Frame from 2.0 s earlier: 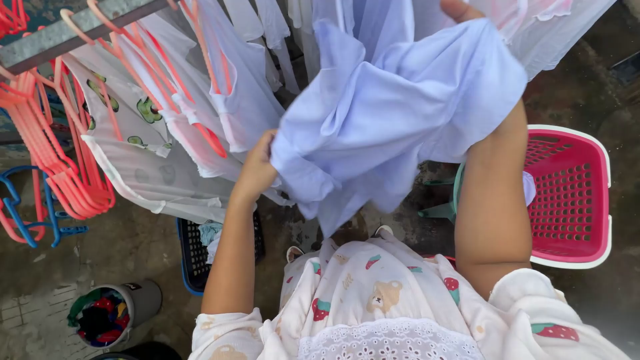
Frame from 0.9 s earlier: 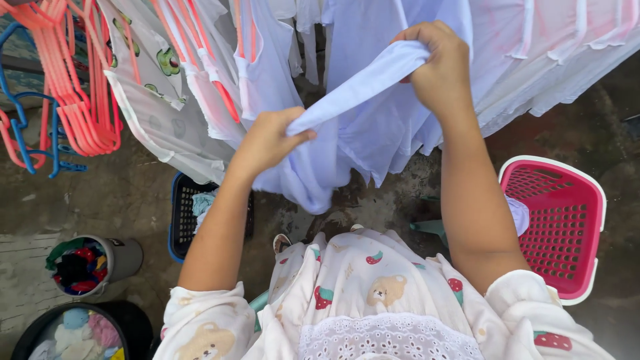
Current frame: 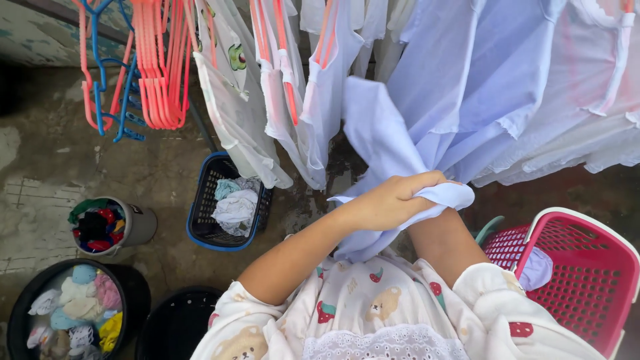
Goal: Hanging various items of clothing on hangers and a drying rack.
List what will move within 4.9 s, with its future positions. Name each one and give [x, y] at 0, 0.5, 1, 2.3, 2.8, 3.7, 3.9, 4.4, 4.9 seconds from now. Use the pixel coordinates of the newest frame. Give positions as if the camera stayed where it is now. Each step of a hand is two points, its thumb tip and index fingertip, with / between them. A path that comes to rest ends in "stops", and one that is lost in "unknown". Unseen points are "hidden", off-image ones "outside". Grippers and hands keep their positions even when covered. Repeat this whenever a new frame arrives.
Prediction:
light blue collared shirt: [390, 170] [392, 174] [402, 145] [399, 164] [362, 174] [189, 190] [127, 208] [80, 190] [84, 190]
coral plastic hanger: hidden hidden hidden hidden hidden hidden hidden [164, 30] [151, 47]
left hand: [437, 204]/[450, 193] [401, 134]/[407, 126] [364, 86]/[376, 80] [441, 160]/[455, 141] [331, 114]/[333, 115] [160, 167]/[151, 147] [79, 181]/[76, 157] [53, 184]/[44, 163] [61, 181]/[56, 163]
right hand: [348, 124]/[337, 119] [386, 127]/[364, 118] [531, 176]/[540, 162] [352, 159]/[350, 145] [393, 176]/[382, 167] [208, 185]/[207, 173] [155, 135]/[154, 128] [169, 49]/[163, 41] [144, 24]/[151, 9]

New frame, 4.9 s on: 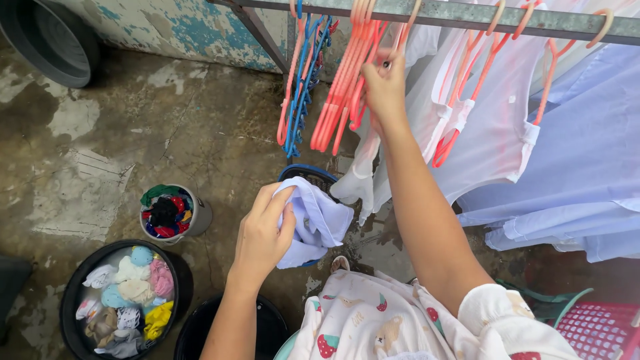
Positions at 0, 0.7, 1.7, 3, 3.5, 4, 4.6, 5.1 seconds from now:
light blue collared shirt: [310, 220] [417, 280] outside outside [571, 212] outside [638, 246] [629, 263]
coral plastic hanger: [360, 85] [501, 250] outside outside outside outside outside outside
left hand: [290, 208]/[291, 189] [414, 247]/[425, 223] outside outside outside [629, 173]/[639, 175] [576, 193]/[591, 185] [592, 237]/[621, 230]
right hand: [365, 65]/[377, 53] [469, 219]/[472, 213] outside [593, 260]/[594, 254] [585, 239]/[569, 224] outside outside outside

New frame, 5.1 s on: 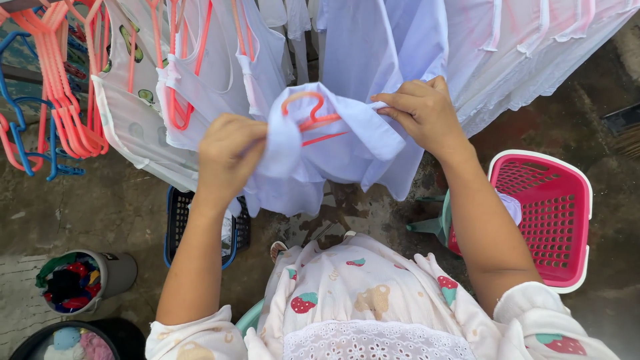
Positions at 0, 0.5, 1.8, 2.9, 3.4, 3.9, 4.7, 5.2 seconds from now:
light blue collared shirt: [320, 150] [293, 179] [306, 150] [331, 65] [327, 72] [322, 76] [327, 72] [327, 72]
coral plastic hanger: [315, 125] [304, 140] [302, 76] hidden outside hidden hidden hidden
white tank top on a hanger: [255, 60] [255, 60] [255, 60] [255, 60] [255, 60] [246, 71] [228, 67] [221, 65]
white avocado-print top on a hanger: [135, 115] [135, 115] [135, 115] [135, 115] [135, 115] [135, 115] [115, 101] [129, 110]
left hand: [264, 143]/[267, 128] [266, 187]/[258, 179] [303, 144]/[294, 135] [334, 9]/[324, 3] [321, 28]/[302, 12] [243, 59]/[235, 18] [156, 58]/[139, 27] [109, 81]/[96, 47]
right hand: [381, 111]/[375, 100] [347, 114]/[339, 103] [296, 66]/[291, 66] [332, 66]/[339, 33] [330, 79]/[337, 41] [312, 78]/[331, 35] [200, 85]/[199, 43] [198, 83]/[195, 41]

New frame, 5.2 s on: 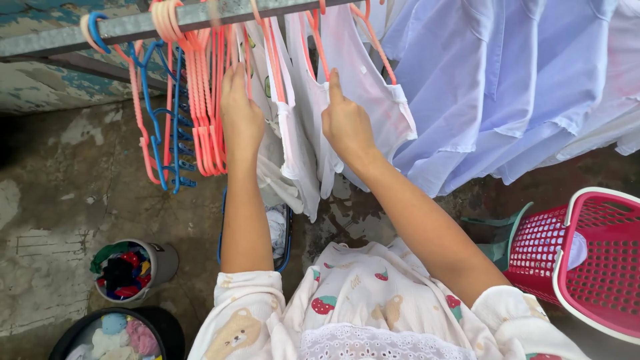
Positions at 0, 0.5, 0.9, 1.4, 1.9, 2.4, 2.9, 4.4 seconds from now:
light blue collared shirt: [575, 250] [575, 250] [575, 250] [575, 250] [547, 241] [575, 238] outside [356, 194]
white tank top on a hanger: [370, 100] [381, 85] hidden hidden hidden hidden hidden hidden
white avocado-print top on a hanger: [265, 135] [232, 145] stops
left hand: [243, 102]/[238, 68] [296, 85]/[295, 60] [549, 132]/[577, 121] outside [607, 226]/[618, 224] [582, 227]/[602, 222] [606, 217]/[614, 213] [273, 228]/[259, 208]
right hand: [331, 111]/[339, 70] [337, 112]/[359, 74] [548, 143]/[583, 123] [633, 249]/outside [521, 247]/[545, 234] [553, 251]/[553, 244] outside [420, 118]/[398, 120]

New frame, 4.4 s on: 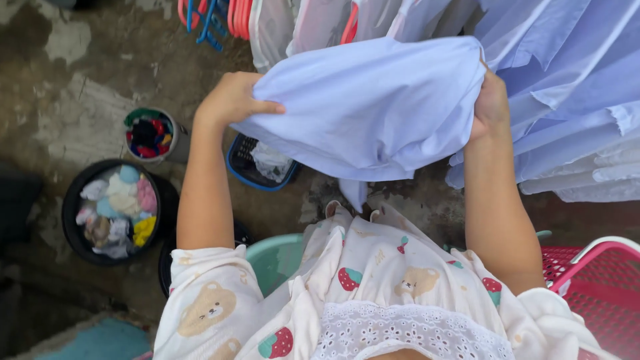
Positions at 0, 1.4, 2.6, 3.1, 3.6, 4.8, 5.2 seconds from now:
light blue collared shirt: [370, 110] [286, 151] [163, 88] [116, 75] [96, 79] [99, 123] [97, 113]
left hand: [279, 110]/[274, 88] [230, 132]/[205, 112] [66, 106]/[49, 98] [23, 43]/[32, 35] outside [36, 77]/[29, 72] [15, 86]/[11, 82]
right hand: [473, 55]/[448, 49] [360, 126]/[331, 146] outside/[131, 2] outside [110, 48]/[124, 47] [110, 91]/[110, 99] [115, 102]/[109, 104]

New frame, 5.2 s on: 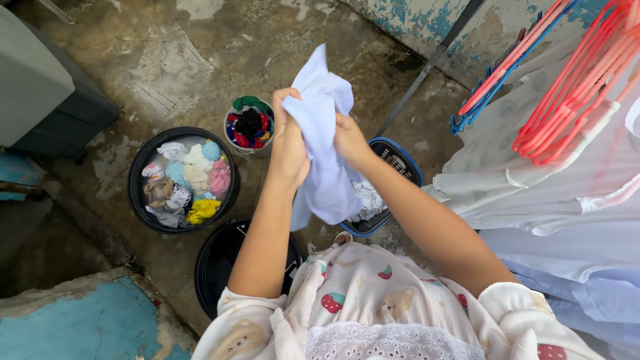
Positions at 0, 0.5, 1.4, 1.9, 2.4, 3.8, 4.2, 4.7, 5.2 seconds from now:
light blue collared shirt: [322, 140] [359, 145] [387, 142] [360, 94] [368, 140] [396, 138] [382, 148] [425, 167] [547, 267]
coral plastic hanger: hidden hidden hidden hidden [558, 98] [440, 181] [472, 198] [491, 216] [637, 322]
left hand: [304, 105]/[304, 101] [358, 147]/[383, 137] [308, 67]/[310, 37] [330, 80]/[357, 16] [361, 96]/[372, 88] [382, 100]/[425, 80] [375, 105]/[409, 94] [439, 149]/[504, 133] [606, 270]/[639, 253]
right hand: [320, 124]/[312, 123] [342, 124]/[336, 118] [518, 185]/[521, 167] [561, 85]/[597, 81] [597, 76]/[607, 70] [427, 178]/[428, 178] [418, 148]/[421, 144] [422, 163]/[427, 157] [575, 243]/[556, 223]

